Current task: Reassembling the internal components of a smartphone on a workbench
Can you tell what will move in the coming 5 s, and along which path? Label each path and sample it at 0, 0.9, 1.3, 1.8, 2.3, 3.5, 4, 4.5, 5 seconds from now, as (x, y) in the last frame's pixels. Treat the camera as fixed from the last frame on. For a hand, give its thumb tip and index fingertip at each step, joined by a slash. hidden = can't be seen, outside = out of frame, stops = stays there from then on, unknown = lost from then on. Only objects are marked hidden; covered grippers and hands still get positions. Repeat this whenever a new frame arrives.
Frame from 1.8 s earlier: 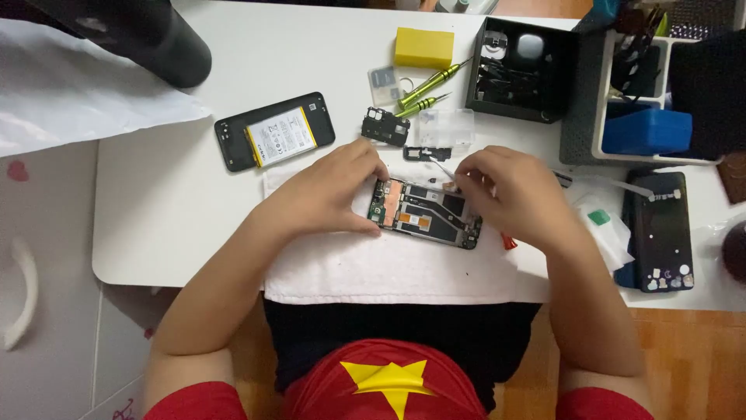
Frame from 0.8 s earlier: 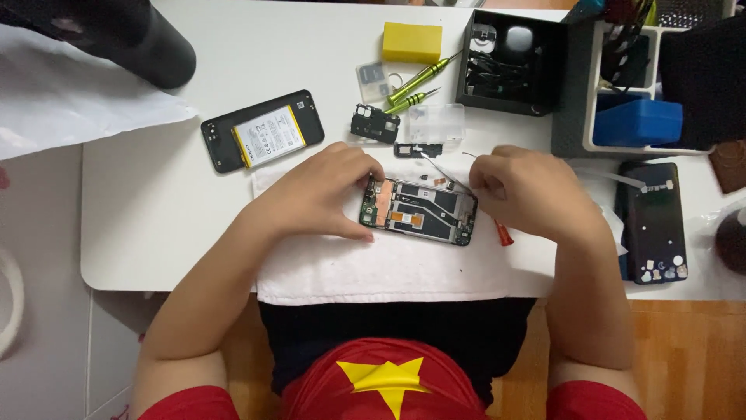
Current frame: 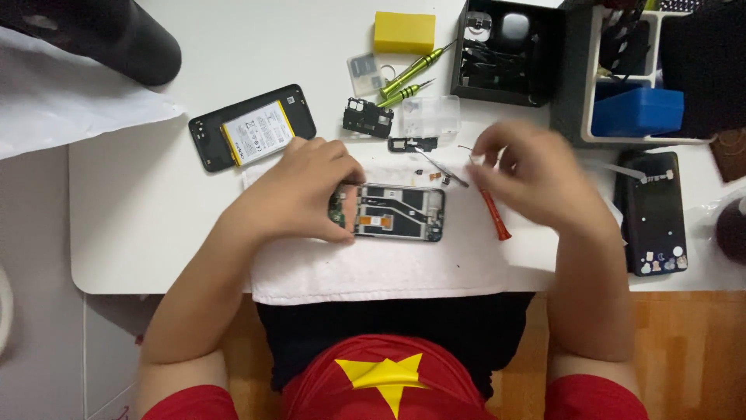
open smartphone frame: (388, 212) (400, 233) (406, 233) stops
left hand: (350, 243)/(357, 182) (408, 226)/(414, 216) (413, 213)/(414, 215) stops
right hand: (478, 171)/(476, 154) (463, 183)/(460, 173) (456, 166)/(457, 152) (450, 182)/(445, 173) (442, 228)/(441, 209) stops

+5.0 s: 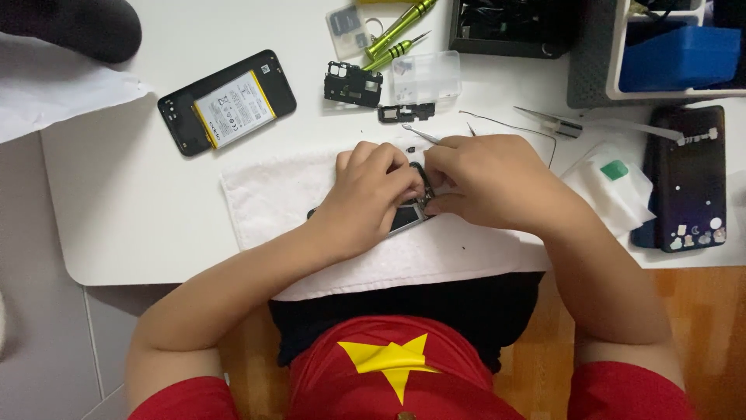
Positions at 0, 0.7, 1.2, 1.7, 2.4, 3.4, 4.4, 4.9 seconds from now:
open smartphone frame: (400, 215) (399, 215) (399, 215) (401, 215) (407, 183) (405, 182) (407, 181) (411, 185)
left hand: (409, 186)/(412, 195) (403, 184)/(413, 193) (404, 185)/(412, 193) (412, 188)/(418, 194) (425, 200)/(416, 202) (422, 195)/(406, 207) (421, 196)/(404, 214) (415, 192)/(403, 197)

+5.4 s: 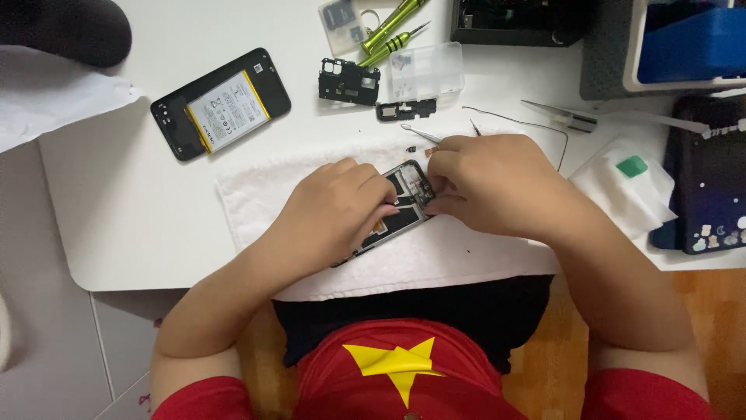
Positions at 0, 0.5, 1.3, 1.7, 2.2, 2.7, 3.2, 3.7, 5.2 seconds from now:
open smartphone frame: (388, 217) (382, 215) (388, 206) (386, 192) (349, 172) (349, 170) (346, 168) (350, 162) (363, 147)
green motherboard with copper shield: hidden hidden hidden hidden (296, 162) (294, 156) (292, 155) (298, 149) (308, 106)
left hand: (392, 205)/(386, 197) (380, 207)/(375, 197) (394, 228)/(404, 167) (411, 219)/(394, 172) (401, 214)/(379, 194) (398, 214)/(380, 197) (387, 223)/(370, 209) (392, 216)/(379, 202) (388, 224)/(380, 202)
right hand: (438, 203)/(440, 185) (447, 182)/(445, 181) (447, 182)/(447, 192) (423, 224)/(424, 229) (397, 218)/(407, 226) (398, 219)/(409, 220) (397, 223)/(409, 224) (397, 219)/(408, 220) (404, 242)/(400, 212)

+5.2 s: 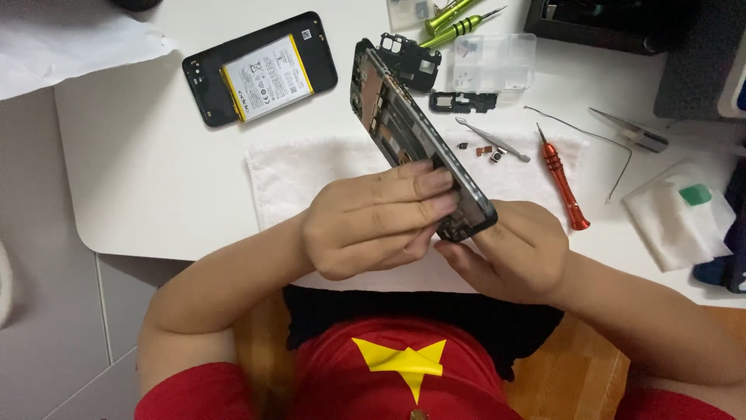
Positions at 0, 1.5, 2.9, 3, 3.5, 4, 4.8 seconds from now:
open smartphone frame: (421, 140) (441, 122) (468, 83) (461, 79) (445, 176) (449, 168) (450, 168)
black flex ribbon cable: hidden hidden (474, 79) (472, 76) (457, 194) hidden hidden
green motherboard with copper shield: (368, 86) (421, 43) (376, 78) (375, 77) (439, 132) (443, 143) (446, 144)
left hand: (442, 229)/(440, 205) (443, 253)/(442, 223) (421, 140)/(348, 2) (410, 132)/(343, 3) (422, 174)/(433, 113) (429, 183)/(420, 143) (431, 192)/(426, 148)
right hand: (446, 247)/(448, 215) (446, 232)/(446, 226) (552, 134)/(526, 86) (544, 126)/(524, 78) (496, 151)/(490, 151) (489, 154)/(487, 150) (490, 156)/(488, 152)

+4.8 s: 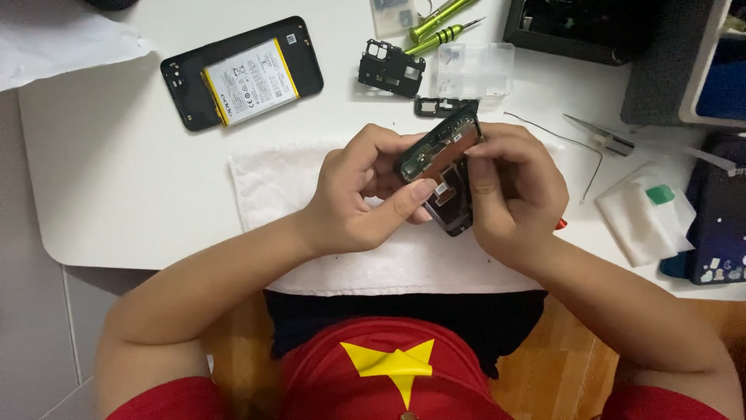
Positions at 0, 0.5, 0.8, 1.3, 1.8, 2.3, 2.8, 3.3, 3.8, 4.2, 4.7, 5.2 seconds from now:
open smartphone frame: (444, 169) (446, 174) (446, 173) (446, 161) (444, 164) (445, 164) (447, 159) (444, 182) (445, 188) (446, 191) (447, 189) (440, 168)
black flex ribbon cable: hidden hidden (469, 243) (471, 260) stops
green motherboard with copper shield: (441, 146) (446, 156) (445, 153) (444, 134) (445, 141) (448, 141) (443, 127) (438, 139) (439, 135) (443, 137) (445, 137) (438, 115)
left hand: (427, 193)/(421, 149) (431, 208)/(425, 158) (433, 203)/(428, 153) (417, 171)/(425, 132) (420, 183)/(427, 139) (422, 185)/(429, 137) (416, 168)/(421, 127) (411, 160)/(426, 124) (415, 151)/(431, 123) (419, 148)/(436, 121) (422, 152)/(439, 121) (408, 126)/(424, 99)
right hand: (482, 157)/(480, 153) (487, 157)/(483, 159) (480, 159)/(477, 166) (463, 161)/(459, 159) (462, 162)/(459, 164) (460, 170)/(456, 174) (479, 161)/(487, 117) (466, 136)/(471, 105) (466, 134)/(470, 119) (482, 124)/(479, 118) (489, 121)/(486, 127) (470, 239)/(498, 233)

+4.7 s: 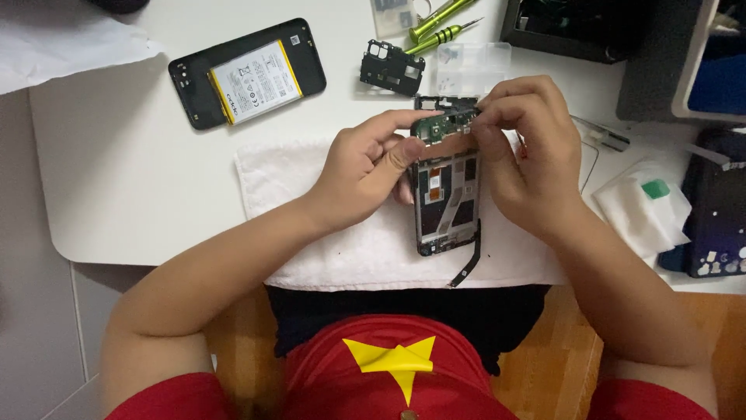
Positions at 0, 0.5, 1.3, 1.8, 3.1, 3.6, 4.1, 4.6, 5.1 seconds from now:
open smartphone frame: (446, 183) (439, 163) (413, 228) (406, 236) stops
black flex ribbon cable: (473, 257) (473, 257) (483, 99) (491, 95) stops
green motherboard with copper shield: (444, 133) (437, 112) (440, 182) (434, 190) (428, 189) (431, 195) (426, 206) (431, 176) (437, 166)
left hand: (421, 147)/(437, 118) (408, 122)/(423, 97) (419, 166)/(444, 153) (414, 194)/(414, 189) (408, 197)/(399, 173) (394, 191)/(400, 185) (400, 191)/(407, 187) (410, 165)/(417, 163) (409, 146)/(412, 165)
right hand: (486, 117)/(483, 123) (469, 234)/(497, 228) (495, 66)/(503, 90) (506, 71)/(519, 89) (492, 99)/(491, 110) (502, 95)/(507, 110) (445, 215)/(449, 206) (458, 183)/(460, 185) (462, 170)/(470, 178)

